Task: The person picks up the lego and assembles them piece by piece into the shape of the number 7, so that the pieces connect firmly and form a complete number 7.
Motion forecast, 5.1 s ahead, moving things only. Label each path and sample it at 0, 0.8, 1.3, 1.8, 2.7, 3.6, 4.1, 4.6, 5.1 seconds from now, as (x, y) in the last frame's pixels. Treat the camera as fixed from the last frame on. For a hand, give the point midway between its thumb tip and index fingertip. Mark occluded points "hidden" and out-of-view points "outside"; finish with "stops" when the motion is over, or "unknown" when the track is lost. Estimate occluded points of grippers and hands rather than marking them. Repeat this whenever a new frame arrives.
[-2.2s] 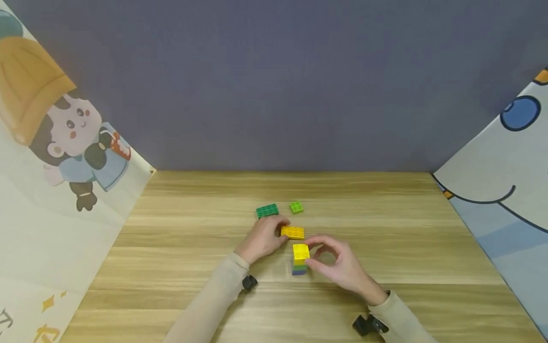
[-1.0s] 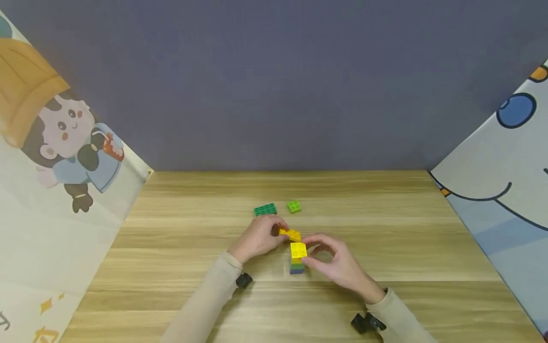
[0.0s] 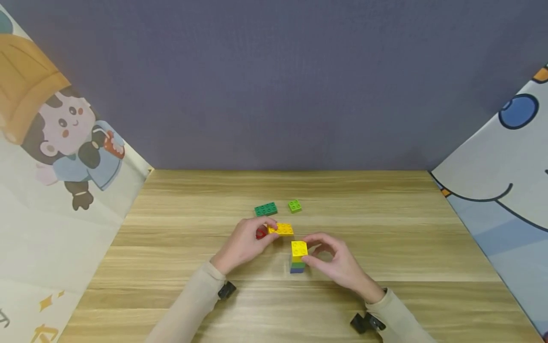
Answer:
long yellow lego brick: (281, 230) (282, 228) (282, 229) (287, 232) (290, 242) (292, 247) stops
left hand: (281, 235) (281, 233) (281, 235) (284, 239) (289, 249) (293, 255) stops

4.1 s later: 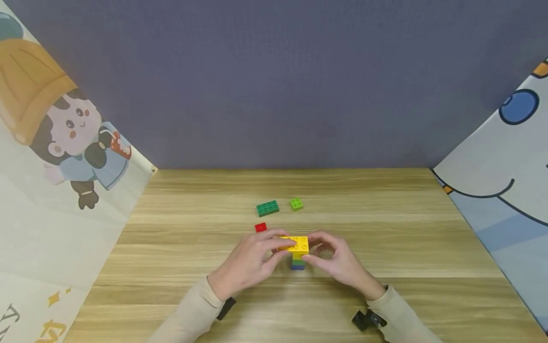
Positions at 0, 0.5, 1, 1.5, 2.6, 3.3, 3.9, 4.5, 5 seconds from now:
left hand: (295, 253) (294, 253) (294, 253) (294, 253) (293, 243) (283, 242) (272, 233) (268, 230) (267, 231)

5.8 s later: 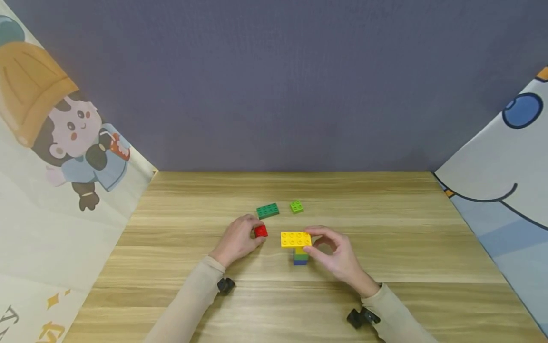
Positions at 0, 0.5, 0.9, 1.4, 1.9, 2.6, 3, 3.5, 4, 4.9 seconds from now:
left hand: (266, 234) (266, 235) (266, 234) (265, 234) (268, 236) (271, 239) (272, 237) (272, 234) (273, 236) (278, 240)

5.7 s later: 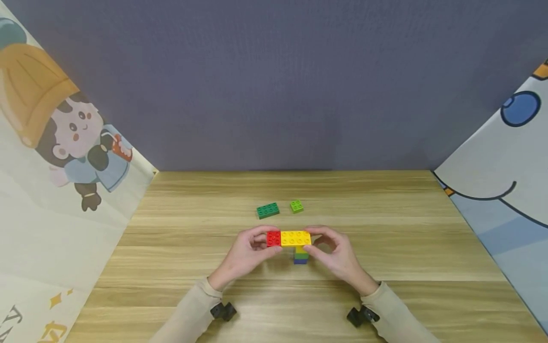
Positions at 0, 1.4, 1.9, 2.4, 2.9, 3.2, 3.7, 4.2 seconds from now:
right hand: (308, 242) (309, 242) (308, 241) (310, 239) (317, 222) (312, 218) (306, 208) (294, 206)

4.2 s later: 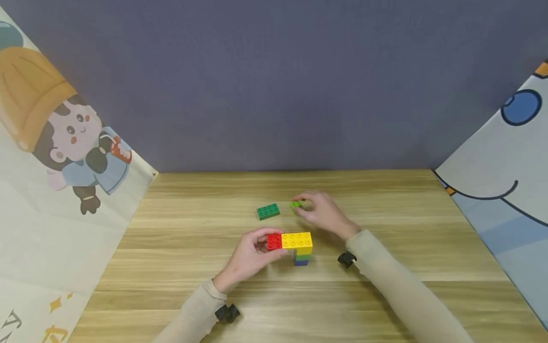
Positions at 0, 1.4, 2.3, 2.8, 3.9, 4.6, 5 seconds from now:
right hand: (295, 206) (276, 209) (277, 211) (278, 209) (280, 202) (279, 203) (281, 206)

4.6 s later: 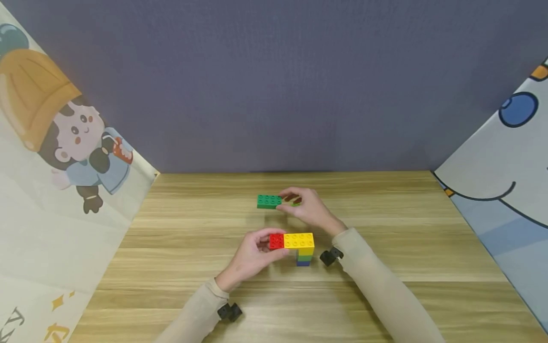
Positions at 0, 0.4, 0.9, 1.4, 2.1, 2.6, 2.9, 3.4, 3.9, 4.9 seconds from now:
long dark green lego brick: (269, 202) (271, 205) (275, 206) (280, 207) (284, 214) (286, 220) (286, 225) (286, 232) (285, 237) (286, 239)
right hand: (279, 203) (281, 206) (285, 208) (291, 209) (296, 216) (298, 222) (298, 226) (297, 234) (297, 240) (298, 243)

